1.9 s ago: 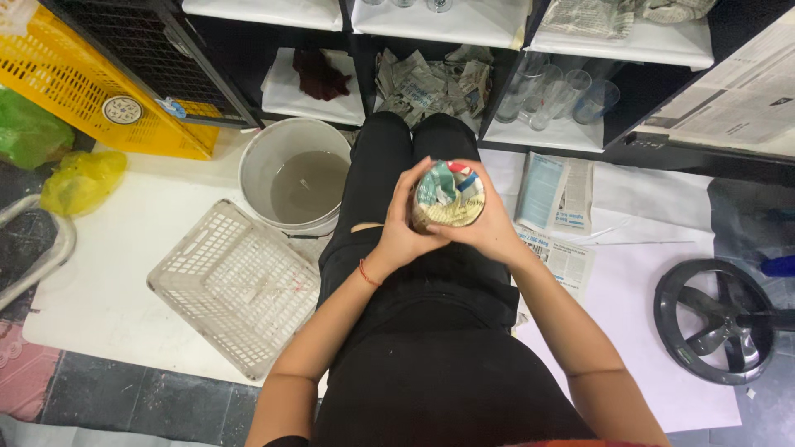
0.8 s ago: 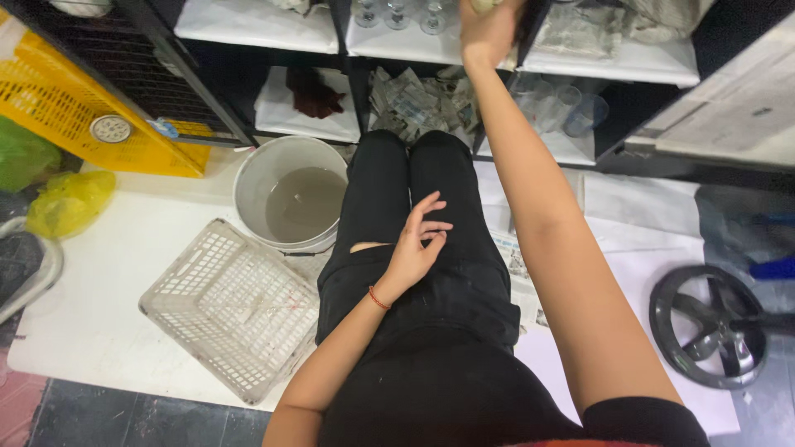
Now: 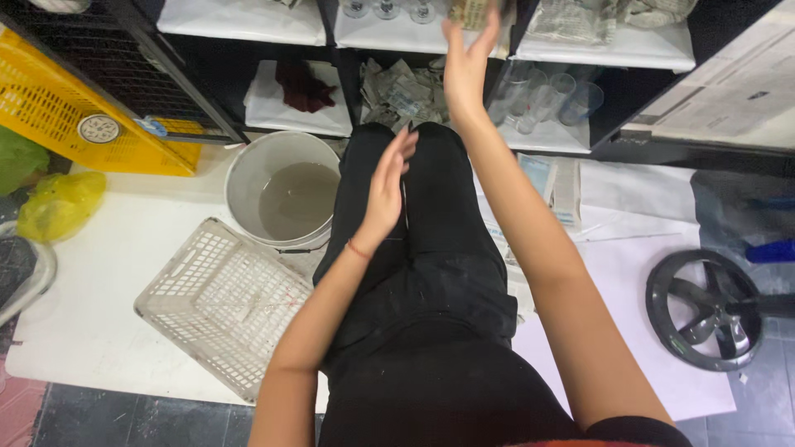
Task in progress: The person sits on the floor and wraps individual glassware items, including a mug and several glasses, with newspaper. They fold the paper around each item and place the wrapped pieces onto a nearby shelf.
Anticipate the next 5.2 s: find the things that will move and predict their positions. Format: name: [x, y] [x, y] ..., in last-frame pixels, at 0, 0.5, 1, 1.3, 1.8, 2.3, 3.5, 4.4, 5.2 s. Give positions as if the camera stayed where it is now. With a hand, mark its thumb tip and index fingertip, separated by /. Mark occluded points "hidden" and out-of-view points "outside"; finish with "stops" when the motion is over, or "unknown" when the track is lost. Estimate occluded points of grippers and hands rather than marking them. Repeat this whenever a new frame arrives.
newspaper sheet with portrait photo: [407, 94] [407, 94] [407, 94] [345, 75] [365, 71] [396, 61] [417, 165] [404, 166] [415, 172]
left hand: [398, 157]/[407, 132] [439, 155]/[445, 143] [352, 137]/[347, 143] [353, 114]/[343, 98] [370, 116]/[351, 89] [392, 114]/[386, 86] [390, 191]/[389, 138] [395, 198]/[360, 145] [454, 223]/[461, 190]
right hand: [452, 26]/[490, 6] [459, 149]/[453, 139] [379, 129]/[376, 121] [385, 89]/[392, 78] [398, 83]/[399, 83] [434, 90]/[428, 94] [448, 214]/[458, 192] [416, 233]/[421, 231] [523, 150]/[537, 131]

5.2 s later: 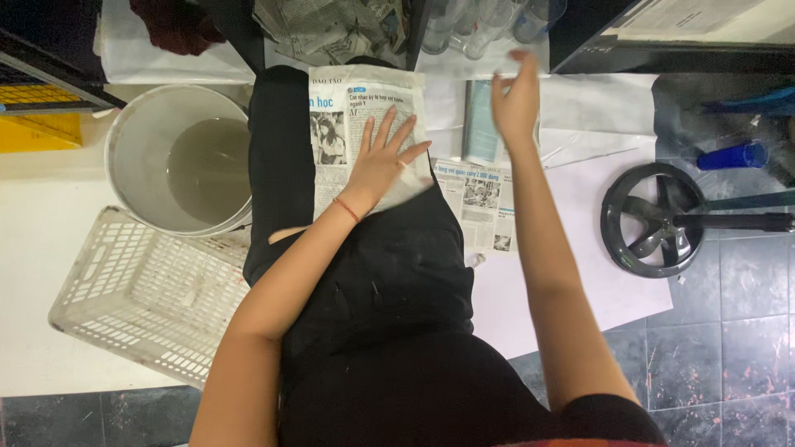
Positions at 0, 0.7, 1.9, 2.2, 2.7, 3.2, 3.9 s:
glass mug with blue print: [537, 17] [544, 26] [410, 182] [406, 201] [416, 189] [415, 180] [401, 159]
left hand: [422, 179]/[428, 138] [432, 190]/[423, 139] [402, 229]/[412, 224] [411, 226]/[415, 207] [415, 219]/[407, 210] [425, 198]/[418, 163] [411, 176]/[403, 140]
right hand: [498, 78]/[515, 52] [541, 39]/[545, 47] [403, 212]/[406, 156] [413, 197]/[400, 175] [415, 214]/[425, 180] [434, 193]/[439, 179] [406, 203]/[412, 161]

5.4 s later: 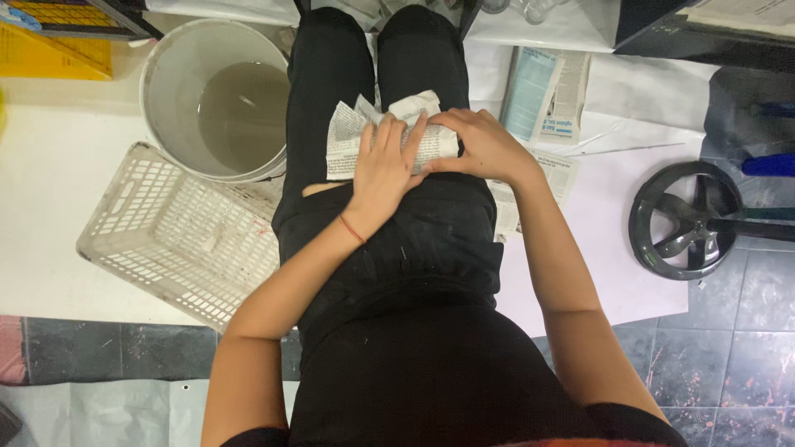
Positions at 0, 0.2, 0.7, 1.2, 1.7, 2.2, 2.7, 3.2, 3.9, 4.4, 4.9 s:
newspaper sheet with portrait photo: [385, 139] [389, 147] [395, 131] [402, 115] [472, 98] [517, 203] [513, 193] [512, 186] [500, 194] [488, 185] [494, 181]
left hand: [422, 178]/[421, 116] [422, 182]/[423, 126] [416, 167]/[417, 105] [428, 148]/[438, 112] [471, 171]/[506, 172] [462, 224]/[474, 212] [505, 255]/[487, 202] [518, 222]/[493, 203] [485, 200]/[478, 183] [470, 182]/[470, 176] [487, 180]/[483, 149]
right hand: [426, 176]/[426, 127] [428, 168]/[431, 136] [421, 153]/[437, 98] [425, 167]/[454, 116] [462, 180]/[484, 146] [491, 176]/[507, 154] [476, 195]/[524, 163] [477, 190]/[535, 170] [473, 189]/[528, 171] [466, 191]/[516, 160] [468, 197]/[512, 151]

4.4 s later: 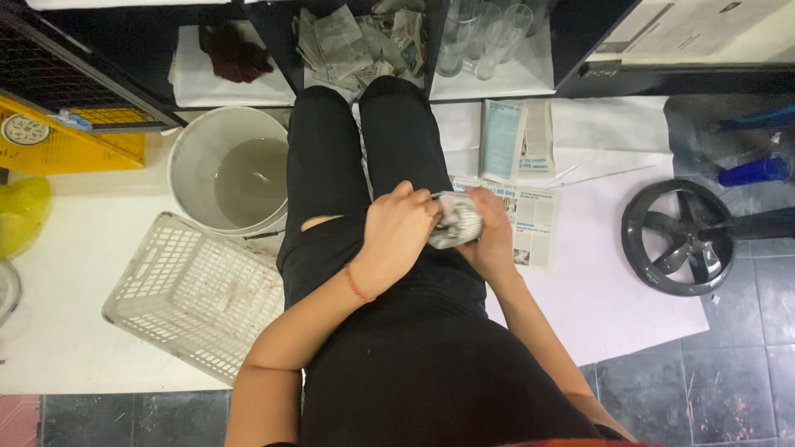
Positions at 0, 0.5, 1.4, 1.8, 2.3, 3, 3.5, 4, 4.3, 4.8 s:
newspaper sheet with portrait photo: [456, 220] [461, 216] outside outside hidden hidden hidden hidden hidden hidden
newspaper sheet with long blue headline: hidden hidden hidden hidden hidden hidden hidden [353, 70] [345, 67] [347, 41]
left hand: [437, 216]/[436, 212] [451, 213]/[440, 186] [333, 32]/outside outside outside outside [411, 100]/[416, 77] [344, 62]/[344, 56] [333, 60]/[328, 53] [330, 29]/[322, 18]
right hand: [444, 231]/[474, 195] [445, 235]/[473, 190] [358, 38]/outside outside outside outside [430, 98]/[430, 64] [364, 57]/[362, 39] [346, 59]/[333, 26] [342, 37]/[352, 40]

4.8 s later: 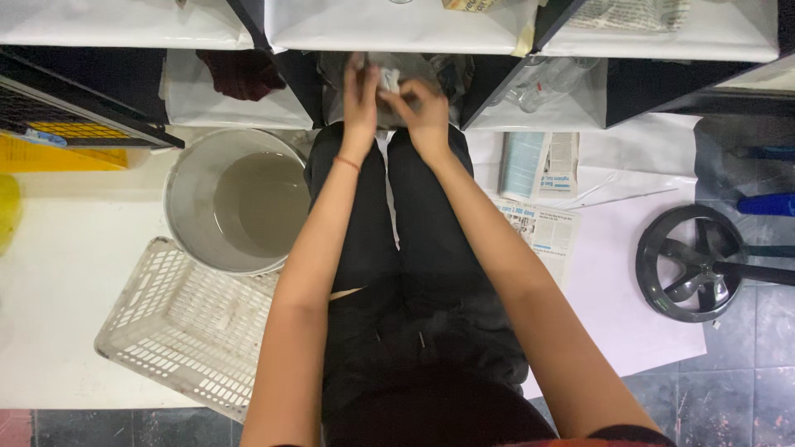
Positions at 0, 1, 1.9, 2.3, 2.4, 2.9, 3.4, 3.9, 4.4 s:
newspaper sheet with long blue headline: [388, 87] [495, 220] [450, 211] [452, 214] [452, 214] [452, 214] [439, 214] [437, 204] [448, 211]
tall clear glass with red mark: [549, 86] [549, 86] [549, 86] [549, 86] [540, 102] [555, 138] [454, 232] [451, 228] [426, 216]
left hand: [370, 74]/[360, 54] [383, 196]/[398, 173] [509, 253]/[506, 208] [517, 270]/[504, 208] [517, 272]/[504, 207] [515, 279]/[508, 215] [475, 322]/[484, 301] [404, 195]/[388, 167] [413, 194]/[419, 193]
right hand: [388, 95]/[398, 96] [590, 246]/[571, 226] [536, 197]/[555, 185] [545, 132]/[559, 102] [546, 128]/[556, 104] [561, 168]/[565, 169] [489, 229]/[489, 230] [489, 225]/[482, 231] [458, 206]/[455, 216]

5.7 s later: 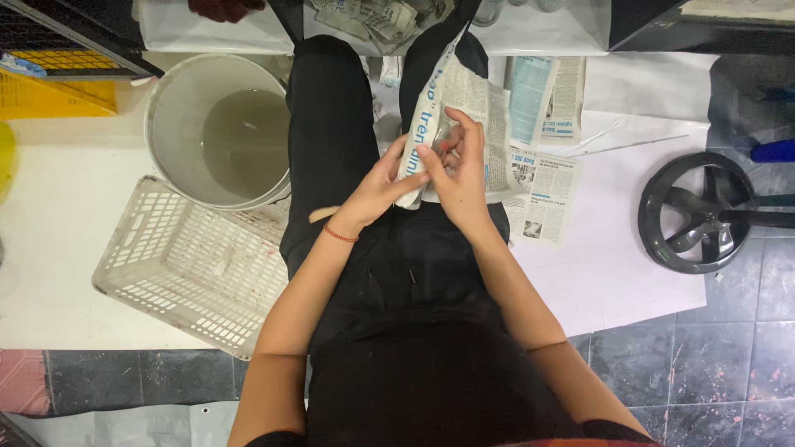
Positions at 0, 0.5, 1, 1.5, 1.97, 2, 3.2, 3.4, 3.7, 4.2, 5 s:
newspaper sheet with long blue headline: [453, 124] [446, 128] [443, 133] [441, 130] [434, 128] [434, 128] [431, 115] [433, 111] [438, 96] [448, 101] [430, 122]
tall clear glass with red mark: [437, 147] [436, 153] [433, 163] hidden hidden hidden hidden hidden hidden hidden hidden
left hand: [426, 178]/[424, 135] [433, 186]/[423, 141] [434, 195]/[437, 158] [439, 189]/[434, 152] [438, 179]/[425, 144] [435, 176]/[426, 146] [434, 173]/[400, 128] [439, 183]/[409, 125] [419, 164]/[401, 109] [428, 168]/[431, 129] [408, 142]/[416, 121]
right hand: [423, 147]/[445, 111] [418, 155]/[451, 112] [442, 133]/[434, 137] [434, 130]/[437, 106] [430, 132]/[445, 105] [432, 132]/[446, 106] [419, 162]/[440, 130] [425, 162]/[450, 126] [428, 167]/[459, 130] [437, 177]/[462, 140] [482, 162]/[485, 145]

